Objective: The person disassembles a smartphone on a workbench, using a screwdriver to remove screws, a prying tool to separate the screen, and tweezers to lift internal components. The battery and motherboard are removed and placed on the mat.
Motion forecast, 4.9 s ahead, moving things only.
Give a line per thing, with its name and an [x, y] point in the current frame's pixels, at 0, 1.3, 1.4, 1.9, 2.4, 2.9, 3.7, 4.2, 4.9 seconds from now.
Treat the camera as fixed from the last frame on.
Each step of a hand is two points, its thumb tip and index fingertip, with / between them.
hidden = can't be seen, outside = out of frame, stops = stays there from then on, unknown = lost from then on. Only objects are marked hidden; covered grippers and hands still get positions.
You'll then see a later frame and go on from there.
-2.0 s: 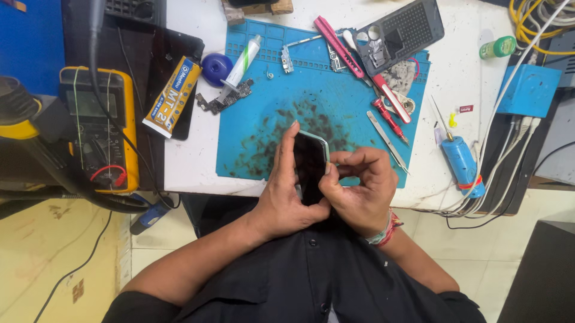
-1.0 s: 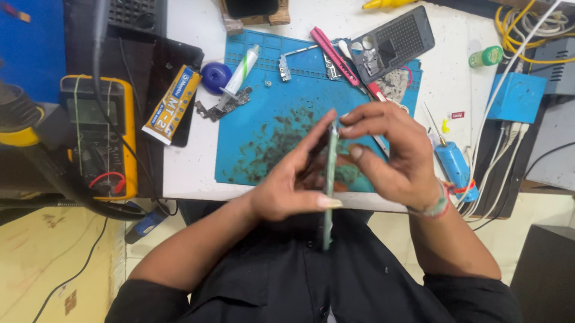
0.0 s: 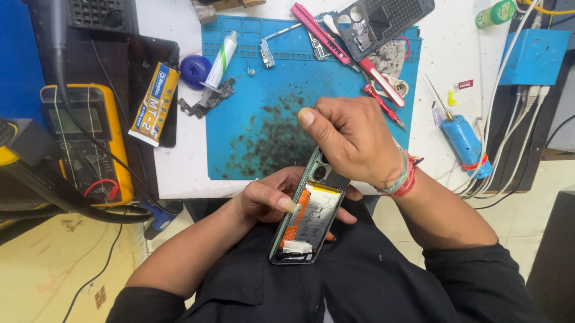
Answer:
smartphone: [308, 205] [294, 175] [294, 173] [298, 172] [296, 174] [298, 173] [300, 172] [299, 170] [283, 151]
phone frame with camera rings: [308, 205] [294, 173] [294, 172] [298, 170] [296, 172] [298, 171] [300, 170] [299, 168] [289, 144]
white and yellow phone battery: [312, 214] [295, 186] [295, 185] [299, 182] [297, 184] [300, 184] [301, 183] [300, 181] hidden
red screwdriver: [383, 105] [370, 97] [368, 98] [352, 139] [314, 145] [297, 143] [302, 135] [311, 129] [326, 77]
dark gray phone back cover: [385, 20] [370, 19] [365, 21] [357, 26] stops
red and white toothbrush: [371, 70] [367, 72] [365, 72] [357, 78] stops
left hand: [285, 203]/[346, 184] [260, 134]/[317, 131] [261, 133]/[319, 130] [268, 136]/[321, 134] [269, 139]/[303, 133] [271, 137]/[308, 133] [274, 138]/[307, 127] [274, 134]/[314, 132] [310, 184]/[260, 102]
right hand: [304, 114]/[328, 138] [372, 113]/[380, 97] [375, 114]/[377, 97] [342, 145]/[401, 118] [309, 154]/[340, 130] [306, 146]/[314, 125] [323, 136]/[324, 113] [329, 129]/[349, 100] [317, 162]/[314, 122]

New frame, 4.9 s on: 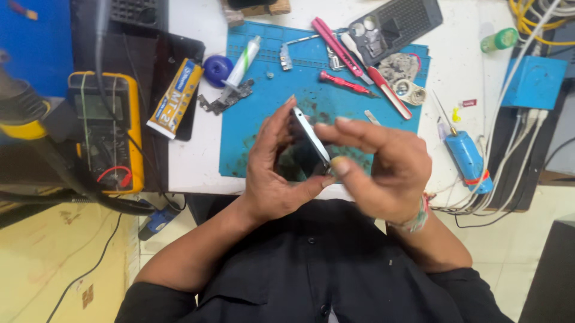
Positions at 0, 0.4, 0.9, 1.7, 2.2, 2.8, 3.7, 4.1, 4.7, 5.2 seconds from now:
smartphone: [307, 148] [308, 154] [308, 158] [286, 145] [288, 146] [286, 144] [295, 152] [300, 168] [308, 197] [310, 187]
phone frame with camera rings: [314, 142] [319, 147] [321, 152] [284, 140] [288, 142] [288, 141] [297, 148] [302, 168] [308, 195] [310, 186]
white and yellow phone battery: hidden hidden hidden hidden hidden [294, 149] [308, 152] [313, 176] [312, 207] [311, 195]
metal tweezers: [374, 119] [374, 119] [374, 119] [374, 119] [374, 119] [374, 119] [393, 177] [389, 161] [374, 173] [375, 147]
left hand: [330, 181]/[291, 101] [331, 177]/[295, 113] [335, 181]/[297, 118] [305, 165]/[259, 101] [287, 150]/[258, 89] [257, 127]/[250, 97] [270, 142]/[260, 104] [255, 158]/[282, 104] [256, 137]/[323, 125] [272, 129]/[330, 134]
right hand: [341, 158]/[343, 119] [347, 171]/[344, 138] [327, 185]/[356, 181] [320, 171]/[329, 135] [309, 164]/[310, 154] [381, 144]/[402, 128] [362, 180]/[380, 173] [373, 178]/[381, 161] [355, 198]/[359, 176] [348, 174]/[357, 160]

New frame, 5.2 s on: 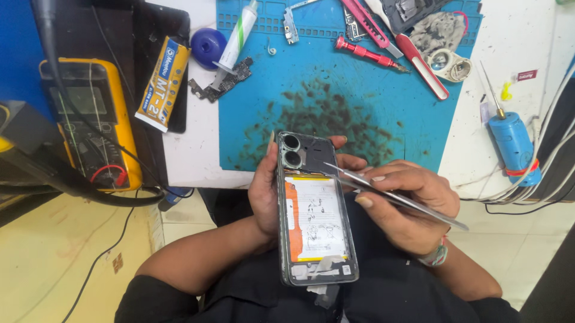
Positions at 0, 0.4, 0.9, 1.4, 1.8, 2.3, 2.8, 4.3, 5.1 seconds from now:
smartphone: [315, 209] [317, 201] [314, 200] [314, 201] [305, 190] [338, 212] [323, 233] [254, 155] [264, 151]
phone frame with camera rings: [315, 207] [318, 190] [315, 189] [315, 192] [307, 190] [349, 238] [339, 264] [252, 160] [302, 128]
white and yellow phone battery: [316, 218] [318, 204] [316, 203] [314, 206] [309, 201] hidden hidden [266, 166] [276, 167]
metal tweezers: [395, 196] [374, 181] [374, 178] [372, 185] [431, 151] [466, 70] stops
left hand: [269, 139]/[344, 139] [275, 135]/[346, 138] [276, 134]/[349, 138] [276, 134]/[349, 139] [262, 138]/[327, 112] [356, 224]/[336, 177] [349, 227]/[331, 191] [177, 167]/[182, 81] [198, 123]/[233, 81]
right hand: [362, 194]/[375, 179] [345, 186]/[355, 177] [342, 184]/[350, 175] [340, 189]/[347, 177] [413, 133]/[421, 125] [382, 230]/[396, 190] [351, 252]/[356, 245] [288, 200]/[291, 152] [321, 163]/[338, 136]

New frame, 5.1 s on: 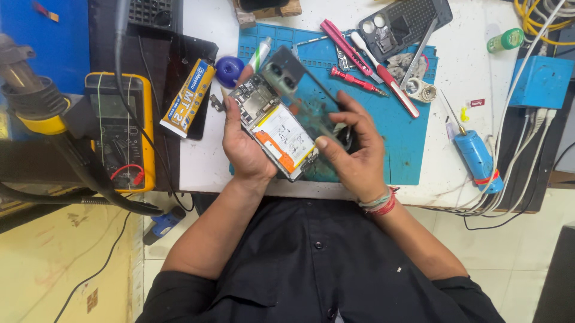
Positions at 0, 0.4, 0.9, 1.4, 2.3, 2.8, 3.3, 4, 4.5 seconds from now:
smartphone: [273, 127] [282, 143] [282, 142] [289, 147] [311, 115] [258, 120] [279, 136] [302, 154] [300, 151]
phone frame with camera rings: [307, 100] [354, 54] [351, 59] stops
white and yellow phone battery: [284, 138] [289, 156] [289, 154] [294, 162] [340, 137] [396, 79] [387, 56] stops
left hand: [223, 97]/[252, 69] [236, 103]/[281, 93] [232, 103]/[285, 90] [245, 104]/[299, 99] [309, 145]/[321, 56] [179, 86]/[256, 58] [209, 93]/[290, 78] [259, 104]/[326, 104] [258, 99]/[324, 105]
right hand: [319, 141]/[333, 118] [345, 107]/[363, 83] [303, 151]/[305, 135] [300, 137]/[308, 127] [390, 110]/[328, 105] [443, 76]/[396, 61] [346, 145]/[351, 137] [310, 147]/[324, 139] [310, 144]/[320, 139]

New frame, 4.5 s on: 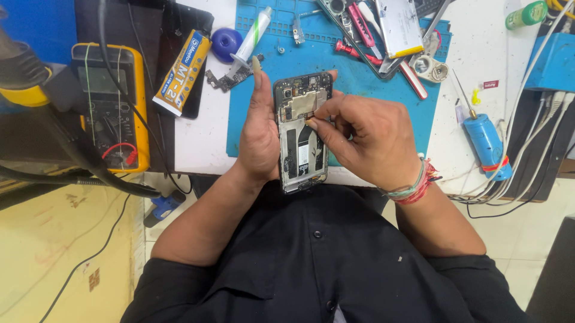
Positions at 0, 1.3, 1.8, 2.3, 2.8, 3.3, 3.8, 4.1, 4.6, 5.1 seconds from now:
smartphone: [302, 132] [290, 123] [275, 112] [276, 115] [282, 120] [281, 115] [305, 98] [288, 120] [289, 136] [294, 137]
phone frame with camera rings: [359, 31] [359, 31] [359, 31] [359, 31] [359, 31] [359, 31] [359, 31] [359, 31] [351, 14] [347, 29]
pink utility knife: [362, 26] [362, 26] [362, 26] [362, 26] [362, 26] [362, 26] [362, 26] [362, 26] [355, 11] [356, 31]
left hand: [257, 74]/[329, 82] [222, 64]/[313, 62] [191, 77]/[284, 48] [197, 98]/[280, 56] [206, 115]/[288, 64] [210, 80]/[284, 54] [243, 76]/[281, 50] [232, 77]/[321, 80] [232, 89]/[324, 98] [239, 95]/[329, 103]
right hand: [313, 124]/[324, 119] [327, 188]/[344, 186] [341, 171]/[330, 159] [331, 172]/[324, 152] [338, 154]/[327, 153] [320, 153]/[333, 134] [335, 150]/[335, 132] [327, 157]/[318, 146] [359, 23]/[366, 3] [368, 50]/[374, 40]

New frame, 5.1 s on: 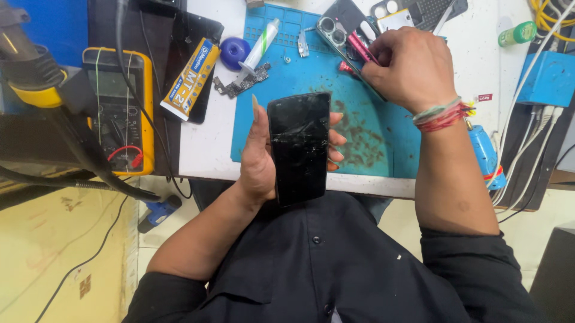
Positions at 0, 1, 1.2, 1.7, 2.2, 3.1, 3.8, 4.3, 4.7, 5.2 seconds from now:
smartphone: [299, 148] [299, 148] [299, 152] [302, 160] [325, 182] [339, 196] [351, 199] [348, 196] [344, 190] [343, 191]
phone frame with camera rings: [354, 47] [370, 31] [391, 28] stops
pink utility knife: [361, 48] [341, 66] [341, 63] [404, 68] [436, 120] [479, 158] [455, 107] [453, 112] [482, 142] [417, 112]
red and white toothbrush: hidden [373, 35] [408, 67] stops
left hand: [248, 106]/[333, 115] [249, 102]/[332, 113] [248, 104]/[335, 119] [254, 111]/[340, 129] [305, 151]/[358, 156] [333, 176]/[367, 202] [350, 179]/[372, 206] [346, 179]/[363, 209] [334, 174]/[372, 189] [331, 166]/[366, 192]
right hand: [371, 66]/[376, 57] [352, 60]/[364, 54] [346, 68]/[347, 61] [379, 80]/[382, 74] [392, 117]/[388, 101] [403, 179]/[396, 167] [390, 156]/[386, 161] [396, 157]/[387, 156] [403, 172]/[400, 167] [388, 146]/[383, 155]

